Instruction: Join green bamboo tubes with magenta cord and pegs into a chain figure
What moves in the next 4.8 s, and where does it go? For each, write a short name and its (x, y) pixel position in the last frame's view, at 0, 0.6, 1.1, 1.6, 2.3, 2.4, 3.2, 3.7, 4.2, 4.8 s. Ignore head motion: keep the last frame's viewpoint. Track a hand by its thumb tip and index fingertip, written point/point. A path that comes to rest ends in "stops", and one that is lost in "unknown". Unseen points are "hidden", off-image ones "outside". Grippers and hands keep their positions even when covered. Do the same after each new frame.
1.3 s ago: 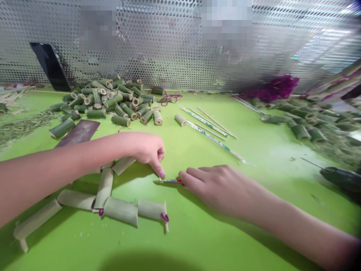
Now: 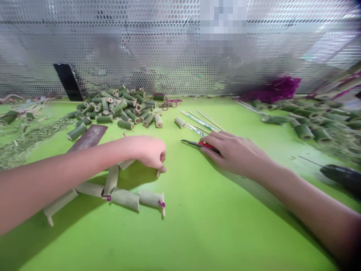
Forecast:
red-handled knife: (208, 147) (196, 150) (220, 157) hidden hidden hidden hidden hidden hidden hidden
small pale bamboo peg: (159, 173) (154, 165) (151, 158) (152, 143) hidden hidden hidden hidden hidden hidden
brown sandpaper sheet: (85, 145) (85, 145) (85, 145) (85, 145) (87, 158) (87, 159) (92, 157) stops
left hand: (163, 171)/(154, 168) (162, 166)/(155, 169) (110, 145)/(112, 150) (62, 141)/(69, 145) (81, 167)/(90, 145) (81, 163)/(89, 143) (89, 164)/(85, 128) stops
right hand: (202, 146)/(200, 145) (194, 142)/(193, 142) (154, 152)/(156, 155) (151, 139)/(159, 149) (82, 142)/(94, 147) (84, 142)/(95, 146) (90, 145)/(99, 148) (90, 146)/(98, 150) (92, 145)/(97, 149) (89, 146)/(93, 149)

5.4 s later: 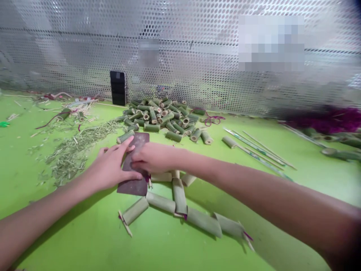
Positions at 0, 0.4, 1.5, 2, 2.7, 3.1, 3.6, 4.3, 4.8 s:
right hand: (135, 158)/(138, 162) (136, 156)/(139, 160) (137, 155)/(140, 159) (135, 161)/(139, 164) (136, 154)/(136, 158) (135, 160)/(137, 162) (135, 153)/(137, 158) (145, 143)/(145, 147) (141, 146)/(145, 149)

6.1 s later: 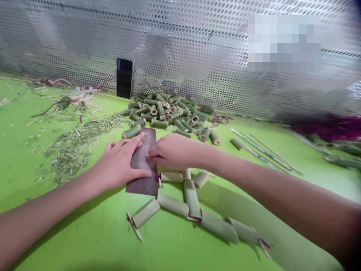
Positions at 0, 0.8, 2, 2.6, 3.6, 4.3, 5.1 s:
small pale bamboo peg: (149, 158) hidden (145, 146) (153, 150) hidden hidden hidden
left hand: (152, 170)/(143, 132) (153, 171)/(143, 132) (148, 151)/(144, 151) (138, 144)/(125, 139) (150, 176)/(143, 144) stops
right hand: (151, 153)/(155, 159) (145, 154)/(148, 159) (145, 146)/(155, 158) (149, 155)/(162, 158) (145, 154)/(150, 159) (142, 154)/(148, 161) (142, 154)/(145, 160)

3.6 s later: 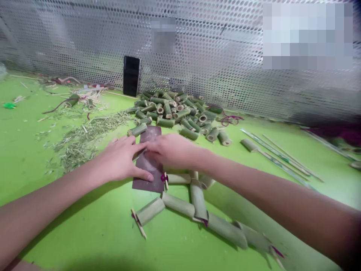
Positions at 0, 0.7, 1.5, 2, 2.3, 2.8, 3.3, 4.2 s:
left hand: (156, 174)/(149, 142) (157, 176)/(148, 143) (157, 175)/(147, 142) (158, 176)/(147, 142) (158, 175)/(148, 142) (157, 175)/(147, 138) (160, 153)/(155, 135) (203, 172)/(191, 172)
right hand: (151, 152)/(156, 158) (148, 153)/(154, 159) (149, 153)/(151, 158) (149, 157)/(155, 162) (150, 157)/(154, 162) (183, 133)/(191, 144) unknown

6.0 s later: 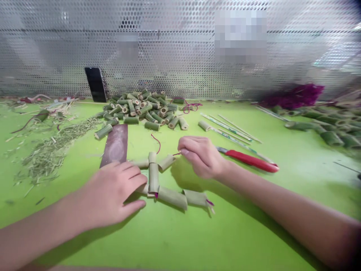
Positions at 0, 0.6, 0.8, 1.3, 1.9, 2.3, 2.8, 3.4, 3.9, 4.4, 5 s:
left hand: (143, 198)/(146, 186) (150, 190)/(146, 190) (150, 191)/(146, 191) (154, 190)/(159, 181) (162, 155)/(153, 155) (157, 147)/(148, 152) (160, 150)/(159, 153) (165, 127)/(162, 138) (156, 128)/(157, 137) (154, 128)/(153, 140) (161, 128)/(160, 137)
right hand: (182, 149)/(183, 159) (169, 199)/(178, 200) (173, 199)/(181, 201) (167, 197)/(180, 193) (168, 158)/(177, 162) (165, 170)/(171, 175) (177, 156)/(190, 167) (167, 156)/(162, 157) (158, 156)/(148, 153) (165, 154)/(157, 156) (163, 140)/(161, 145)

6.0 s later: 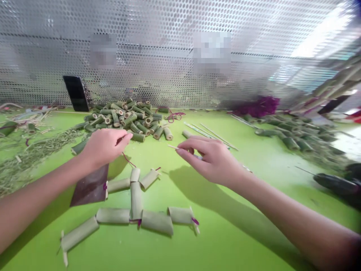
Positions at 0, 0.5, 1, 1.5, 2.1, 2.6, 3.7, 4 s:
red-handled knife: (223, 167) (223, 167) (216, 165) (209, 191) (222, 266) outside (192, 178) (193, 177)
small pale bamboo peg: (173, 148) (171, 229) hidden hidden (122, 247) (124, 238) (137, 166) (137, 169)
left hand: (129, 136)/(123, 146) (161, 259)/(178, 241) (119, 263)/(129, 252) (134, 260)/outside outside/(123, 235) (121, 250)/(130, 246) (134, 165)/(137, 167) (132, 168)/(139, 171)
right hand: (178, 151)/(175, 155) (170, 244)/(173, 252) (207, 163)/(207, 162) (207, 195)/(197, 187) (212, 263)/(203, 253) outside (188, 177)/(185, 180) (190, 174)/(185, 178)

